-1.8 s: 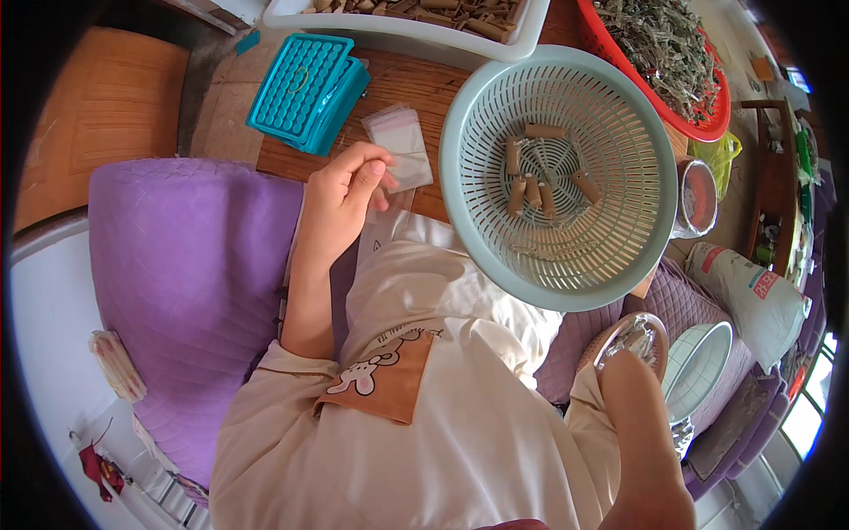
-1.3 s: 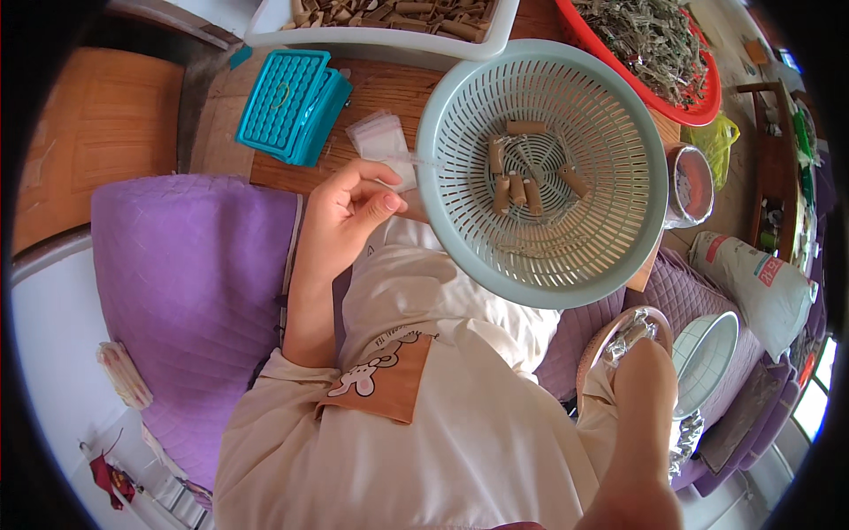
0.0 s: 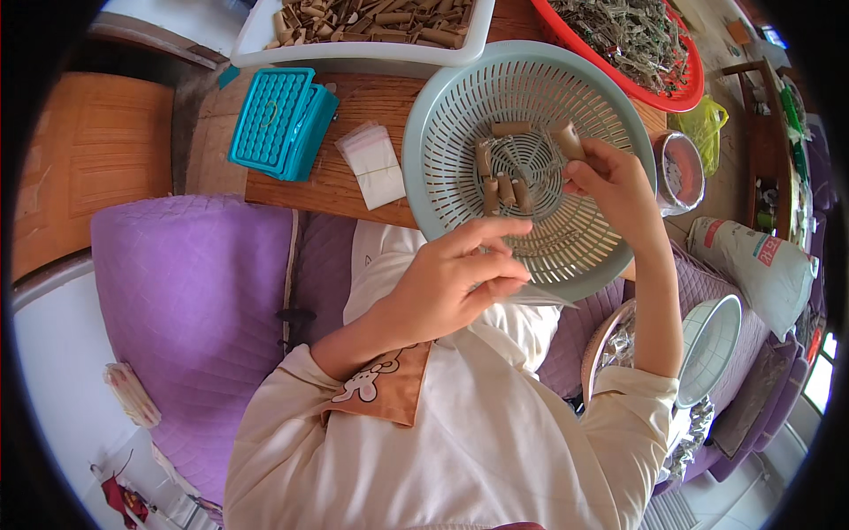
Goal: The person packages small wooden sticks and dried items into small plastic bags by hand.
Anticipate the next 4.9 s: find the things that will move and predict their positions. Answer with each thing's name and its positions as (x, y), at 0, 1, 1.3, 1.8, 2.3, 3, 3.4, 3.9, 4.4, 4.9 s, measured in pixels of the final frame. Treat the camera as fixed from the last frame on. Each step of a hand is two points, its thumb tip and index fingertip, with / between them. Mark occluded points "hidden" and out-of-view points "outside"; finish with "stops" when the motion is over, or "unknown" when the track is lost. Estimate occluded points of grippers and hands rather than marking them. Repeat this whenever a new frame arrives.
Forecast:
small brown tube: (568, 142) (509, 192) (556, 207) (564, 211) (541, 222) (515, 260) (512, 240) (510, 244) (516, 251) (522, 259)
small clear plastic bag: (533, 294) (506, 231) (508, 230) (498, 226) (502, 238) (505, 263) (508, 255) (517, 252) (535, 244) (538, 256)
small wrapped metal parts: hidden (534, 230) (534, 204) (514, 202) (511, 193) (529, 270) (537, 242) (527, 232) (538, 245) (545, 259)
left hand: (512, 285)/(523, 271) (505, 244)/(518, 226) (505, 233)/(514, 224) (491, 244)/(486, 203) (504, 252)/(505, 215) (509, 284)/(521, 235) (514, 272)/(528, 203) (529, 266)/(534, 193) (549, 259)/(549, 194) (529, 232)/(553, 226)
right hand: (572, 165)/(569, 158) (519, 246)/(533, 196) (551, 234)/(573, 204) (570, 242)/(590, 219) (557, 244)/(567, 218) (546, 266)/(538, 244) (530, 259)/(536, 222) (510, 283)/(526, 239) (558, 243)/(548, 214) (537, 242)/(539, 221)

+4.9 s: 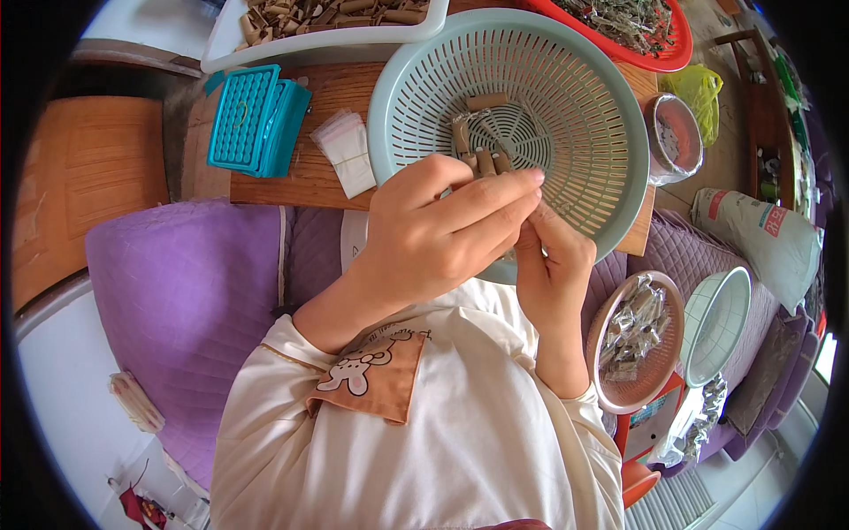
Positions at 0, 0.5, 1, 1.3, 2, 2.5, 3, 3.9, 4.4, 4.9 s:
small brown tube: (500, 236) (508, 244) (536, 295) (658, 303) hidden hidden hidden hidden hidden hidden
small brown tube: (487, 101) (487, 101) (487, 101) (487, 101) (485, 104) (527, 87) (480, 165) (595, 179) (583, 173) (501, 162)
small clear plastic bag: (515, 231) (520, 244) (544, 290) (656, 311) hidden hidden hidden hidden hidden hidden
small clear plastic bag: hidden hidden hidden hidden hidden hidden (330, 152) (346, 134) (303, 107) (378, 171)
small wrapped metal parts: (523, 234) (532, 249) (560, 298) hidden hidden hidden hidden hidden hidden hidden
small wrapped metal parts: hidden hidden hidden hidden hidden (508, 182) (468, 185) (588, 193) (576, 193) (450, 180)
left hand: (502, 205)/(525, 196) (448, 162)/(451, 169) (508, 251)/(507, 242) (435, 275)/(444, 268) (508, 260)/(522, 261) (473, 167)/(496, 168) (455, 183)/(440, 173) (343, 134)/(335, 138) (314, 123)/(313, 117) (392, 194)/(387, 153)
right hand: (515, 216)/(514, 192) (549, 225)/(534, 200) (570, 242)/(553, 262) (685, 287)/(668, 295) (499, 106)/(493, 89) (528, 101)/(494, 84) (487, 187)/(479, 142) (605, 194)/(606, 164) (593, 186)/(595, 165) (494, 189)/(518, 142)

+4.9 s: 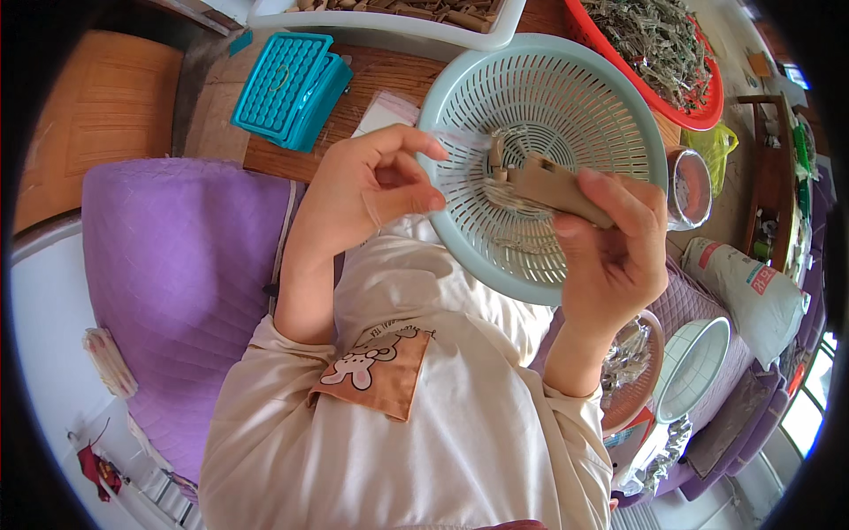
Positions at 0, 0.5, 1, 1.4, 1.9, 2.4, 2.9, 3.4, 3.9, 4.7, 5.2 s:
small brown tube: (562, 191) (507, 187) (502, 211) (507, 201) (477, 246) (489, 239) (501, 231) (515, 223) (517, 251) (673, 307) hidden
small clear plastic bag: (431, 170) (450, 203) (463, 231) (478, 232) (489, 240) (524, 215) (525, 218) (526, 221) (529, 246) (668, 317) hidden
small wrapped metal parts: (511, 196) (489, 201) (496, 220) (500, 233) (495, 250) (527, 222) (530, 225) (533, 228) (538, 257) (668, 325) hidden
left hand: (434, 194)/(436, 154) (464, 213)/(466, 170) (488, 225)/(489, 163) (504, 224)/(492, 134) (520, 204)/(505, 135) (524, 201)/(497, 114) (510, 204)/(520, 195) (424, 155)/(430, 142) (517, 199)/(513, 196) (427, 167)/(433, 154) (405, 152)/(408, 137)
right hand: (548, 213)/(583, 177) (515, 205)/(530, 174) (515, 217)/(516, 182) (508, 213)/(527, 187) (494, 226)/(509, 202) (540, 205)/(520, 174) (513, 218)/(516, 194) (544, 222)/(535, 189) (567, 226)/(538, 193) (707, 326)/(687, 325) (549, 201)/(545, 182)

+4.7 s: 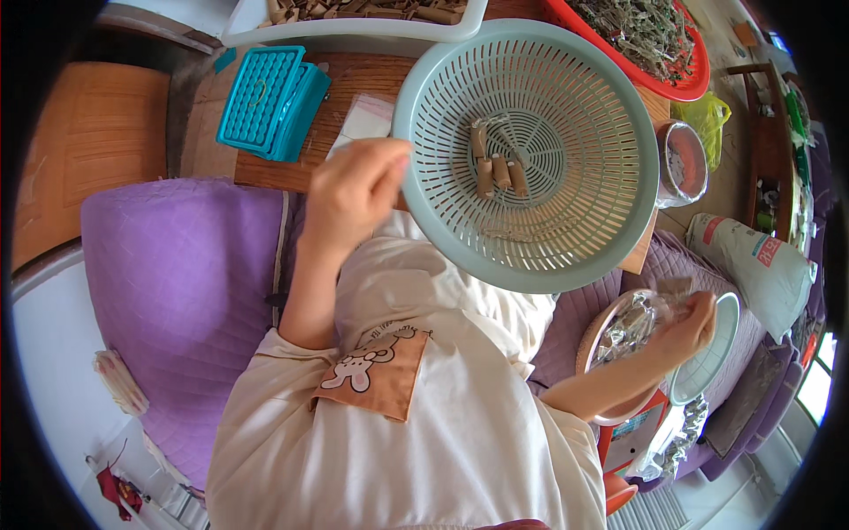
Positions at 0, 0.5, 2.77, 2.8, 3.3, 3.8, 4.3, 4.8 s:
left hand: (405, 165)/(409, 151) (383, 152)/(384, 137) (464, 218)/(371, 181) (462, 220)/(371, 182) (433, 223)/(395, 182) unknown
right hand: (712, 304)/(692, 304) (536, 187)/(531, 168) (571, 194)/(576, 181) (571, 193)/(576, 182) (608, 148)/(612, 145) (714, 242)/(713, 236) (666, 287)/(667, 277) (506, 153)/(524, 142)

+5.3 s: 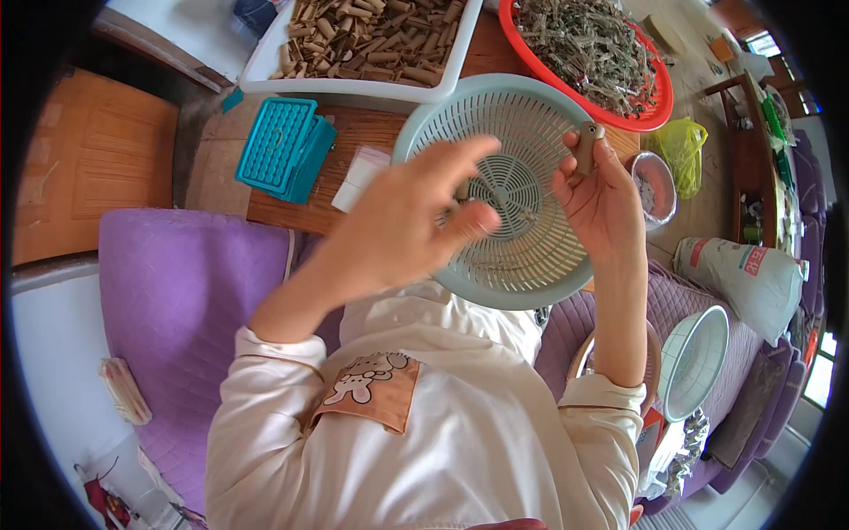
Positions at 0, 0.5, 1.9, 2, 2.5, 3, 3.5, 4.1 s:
small brown tube: (585, 148) (598, 171) hidden hidden (517, 211) (522, 216) (520, 209) (541, 204)
small clear plastic bag: hidden hidden (364, 181) (364, 181) (364, 181) (355, 164) (345, 146) (360, 169)
small wrapped metal parts: hidden (489, 184) (507, 275) (504, 274) (516, 224) (521, 231) (515, 222) (535, 211)
left hand: (493, 200)/(488, 154) (484, 188)/(471, 180) (489, 270)/(486, 262) (484, 265)/(478, 257) (361, 172)/(342, 155) (350, 162)/(343, 166) (346, 157)/(341, 148) (352, 147)/(346, 146)
right hand: (600, 143)/(589, 138) (622, 174)/(602, 144) (488, 248)/(472, 224) (492, 246)/(470, 226) (532, 222)/(526, 197) (538, 224)/(531, 201) (535, 217)/(530, 194) (554, 214)/(553, 192)

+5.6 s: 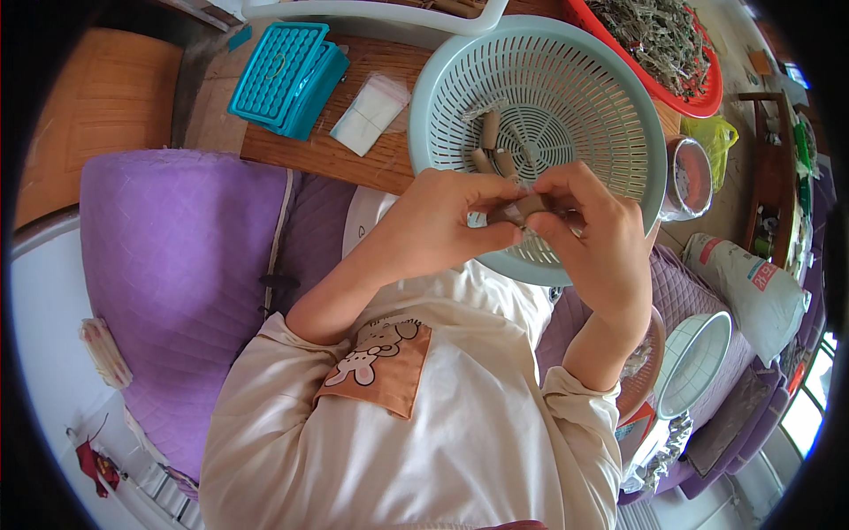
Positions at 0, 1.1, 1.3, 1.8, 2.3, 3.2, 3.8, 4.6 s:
small brown tube: (517, 209) (508, 219) (498, 223) (497, 238) (503, 243) (512, 252) (532, 295) hidden
small clear plastic bag: (507, 215) (536, 204) (527, 225) (516, 226) (521, 235) (531, 252) (553, 294) (615, 371)
small wrapped metal parts: (520, 220) (532, 222) (520, 228) (516, 228) (522, 240) (534, 264) (561, 303) hidden
left hand: (511, 234)/(518, 194) (524, 255)/(523, 190) (520, 261)/(516, 213) (514, 246)/(515, 200) (486, 199)/(508, 182) (515, 218)/(506, 206) (529, 232)/(535, 228) (320, 131)/(328, 118)
right hand: (537, 216)/(538, 182) (516, 237)/(518, 208) (505, 240)/(516, 219) (537, 229)/(520, 205) (504, 205)/(502, 181) (571, 247)/(533, 211) (619, 273)/(575, 282) (648, 340)/(649, 329)

